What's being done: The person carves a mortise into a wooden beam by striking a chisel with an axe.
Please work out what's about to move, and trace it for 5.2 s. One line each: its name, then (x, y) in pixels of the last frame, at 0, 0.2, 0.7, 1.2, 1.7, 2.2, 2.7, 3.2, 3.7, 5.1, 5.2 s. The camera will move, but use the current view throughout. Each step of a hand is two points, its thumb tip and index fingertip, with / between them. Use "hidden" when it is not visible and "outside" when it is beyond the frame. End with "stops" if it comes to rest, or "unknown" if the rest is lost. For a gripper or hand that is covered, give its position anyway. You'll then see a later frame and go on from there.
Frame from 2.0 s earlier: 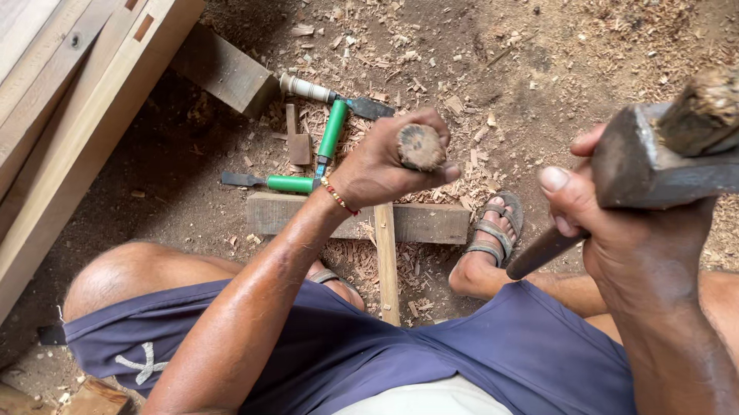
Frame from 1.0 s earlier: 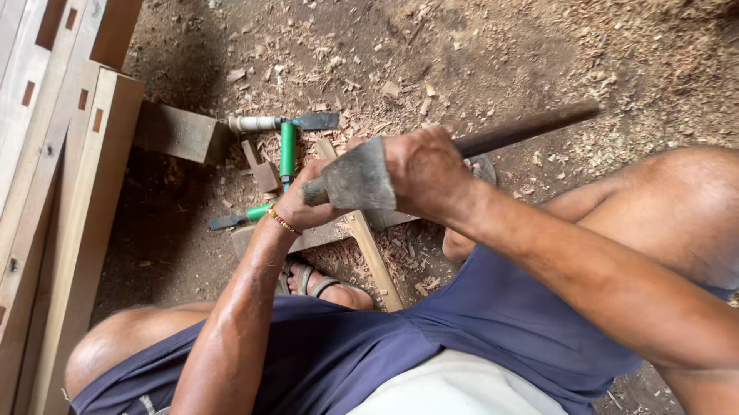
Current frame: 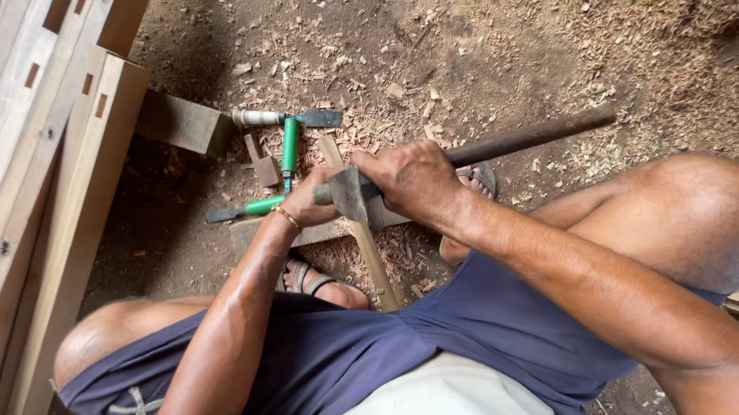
steel axe with dark wooden handle: (350, 194) (415, 171) (505, 89) (463, 105) (362, 156) (395, 163) (354, 189) (458, 183) (458, 186) (419, 144) (382, 164)
chisel with battered wooden handle: (328, 184) (326, 176) (319, 145) (333, 165) (330, 171) (328, 175) (327, 179) (284, 125) (324, 146) (328, 165) (315, 177)
left hand: (355, 206)/(364, 169) (364, 170)/(365, 153) (365, 161)/(344, 140) (362, 185)/(347, 165) (363, 189)/(365, 157) (362, 192)/(371, 156) (351, 197)/(357, 159) (337, 129)/(313, 117) (362, 162)/(343, 146) (356, 182)/(353, 144) (364, 196)/(357, 165)
right hand: (380, 163)/(367, 156) (393, 155)/(388, 148) (441, 137)/(460, 108) (395, 132)/(409, 96) (373, 163)/(374, 149) (370, 167)/(366, 145) (353, 178)/(358, 158) (383, 209)/(395, 183) (389, 213)/(397, 193) (379, 150)/(402, 123) (375, 157)/(397, 132)

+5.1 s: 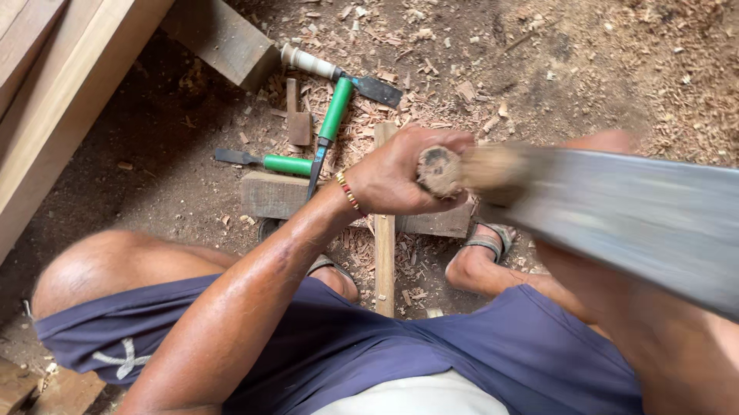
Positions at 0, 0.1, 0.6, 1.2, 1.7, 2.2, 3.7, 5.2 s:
steel axe with dark wooden handle: (600, 213) (531, 208) (554, 247) (569, 177) (495, 195) (507, 205) (494, 187) (543, 190)
chisel with battered wooden handle: (439, 171) (413, 175) (407, 189) (428, 171) hidden hidden (416, 186) (431, 176)
left hand: (463, 202)/(476, 160) (460, 217)/(462, 180) (426, 227)/(454, 182) (453, 201)/(464, 171) (439, 204)/(440, 189) (439, 198)/(449, 164) (446, 212)/(452, 171) (452, 210)/(473, 180)
right hand: (541, 196)/(590, 182) (525, 198)/(570, 185) (498, 192)/(533, 178) (505, 170)/(530, 157) (472, 183)/(489, 171) (487, 188)/(506, 171) (479, 173)/(501, 161) (501, 177)/(506, 168)

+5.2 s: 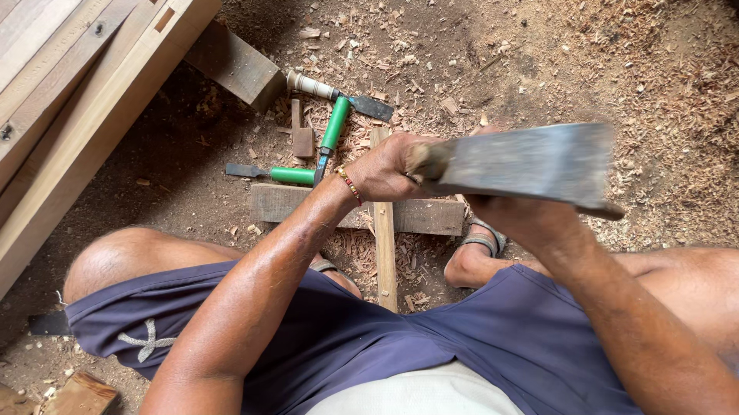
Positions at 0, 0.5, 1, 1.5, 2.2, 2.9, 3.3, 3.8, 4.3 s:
steel axe with dark wooden handle: (514, 164) (531, 181) (512, 189) (499, 197) (494, 201) (578, 132) (554, 173) (457, 177) (479, 193)
chisel with battered wooden handle: (413, 165) (399, 177) (318, 111) (335, 111) (384, 127) (412, 146) (418, 160) hidden hidden
left hand: (435, 195)/(452, 166) (420, 202)/(417, 181) (375, 110)/(350, 97) (391, 113)/(367, 102) (426, 146)/(407, 128) (443, 172)/(430, 151) (438, 183)/(444, 153) (430, 193)/(424, 173) (403, 193)/(438, 135)
right hand: (476, 157)/(479, 146) (453, 172)/(466, 161) (460, 190)/(466, 174) (442, 202)/(452, 186) (430, 210)/(437, 195) (493, 150)/(507, 146) (453, 172)/(467, 146) (436, 189)/(449, 161) (438, 197)/(453, 162)

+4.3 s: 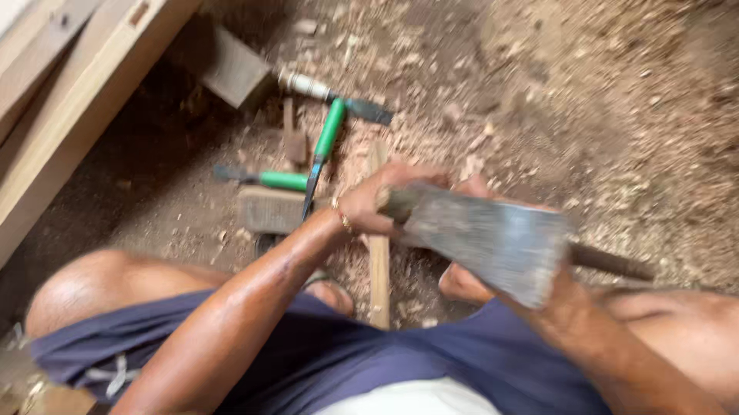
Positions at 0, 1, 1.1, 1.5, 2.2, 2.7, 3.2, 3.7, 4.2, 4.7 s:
steel axe with dark wooden handle: (483, 239) (661, 218) (670, 206) (659, 180) (426, 231) (411, 237) (486, 201) (522, 188) (518, 174) (517, 179)
chisel with battered wooden handle: hidden (442, 170) (446, 179) (425, 178) (401, 189) (394, 199) (390, 163) (355, 165) (367, 195) (357, 192)
left hand: (402, 234)/(441, 174) (470, 209)/(468, 174) (454, 214)/(469, 180) (426, 209)/(448, 183) (411, 229)/(429, 206) (408, 227)/(426, 204) (414, 198)/(416, 165) (400, 172)/(373, 141) (404, 199)/(397, 194) (395, 195)/(388, 189)
right hand: (439, 240)/(455, 204) (522, 200)/(559, 183) (531, 195)/(564, 180) (527, 183)/(553, 163) (440, 202)/(434, 180) (454, 193)/(441, 187) (446, 195)/(465, 184) (456, 198)/(463, 189) (453, 189)/(461, 178) (453, 194)/(460, 181)

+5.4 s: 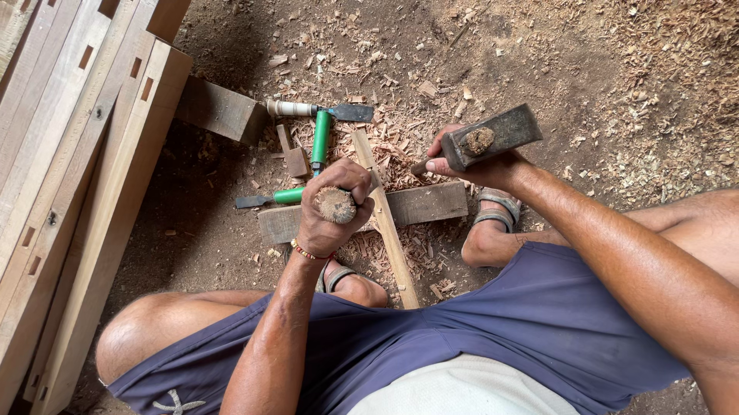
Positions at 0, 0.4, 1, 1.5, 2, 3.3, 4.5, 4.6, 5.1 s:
steel axe with dark wooden handle: (487, 138) (485, 140) (483, 142) (481, 143) (468, 148) (392, 168) (374, 162) (388, 166) (436, 192)
chisel with battered wooden handle: (336, 204) (335, 203) (337, 202) (341, 193) (348, 193) hidden hidden hidden hidden
left hand: (369, 203)/(360, 198) (367, 203)/(358, 198) (369, 204)/(358, 198) (374, 195)/(364, 190) (380, 190)/(372, 185) (400, 197)/(385, 170) (397, 199)/(396, 179) (396, 198)/(389, 180) (393, 194)/(392, 185)
right hand: (430, 170)/(436, 158) (429, 172)/(435, 160) (427, 174)/(432, 161) (425, 176)/(429, 162) (404, 182)/(411, 169) (425, 177)/(436, 172) (418, 175)/(424, 172) (429, 180)/(435, 177) (427, 190)/(431, 188)

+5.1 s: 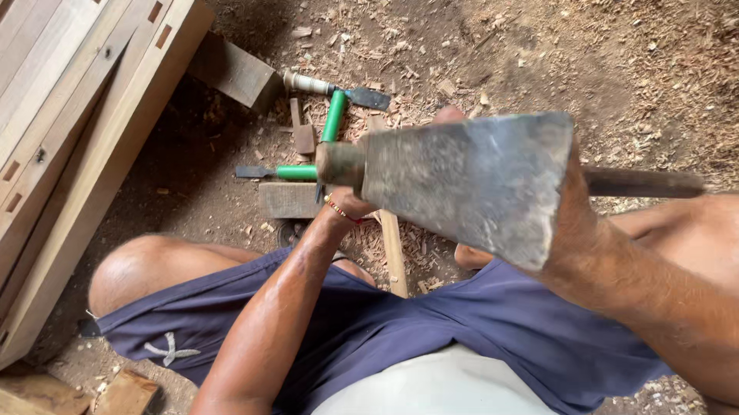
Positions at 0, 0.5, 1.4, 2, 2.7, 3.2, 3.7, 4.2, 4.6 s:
steel axe with dark wooden handle: (462, 182) (387, 169) (573, 143) (569, 89) (517, 130) (417, 150) (487, 198) (396, 174) (537, 179)
chisel with battered wooden handle: hidden hidden (360, 157) (354, 193) (360, 189) hidden hidden hidden (369, 170)
left hand: (407, 186)/(407, 178) (406, 182)/(406, 170) (395, 162)/(383, 150) (383, 199)/(376, 194) (393, 192)/(383, 187) (411, 181)/(398, 148) (412, 171)/(421, 168) (418, 175)/(412, 154) (393, 176)/(388, 171)
right hand: (454, 180)/(458, 178) (433, 173)/(434, 171) (435, 162)/(470, 119) (450, 157)/(472, 138) (440, 181)/(449, 164) (434, 170)/(443, 171) (439, 171)/(443, 162) (423, 178)/(426, 155) (430, 184)/(447, 136)

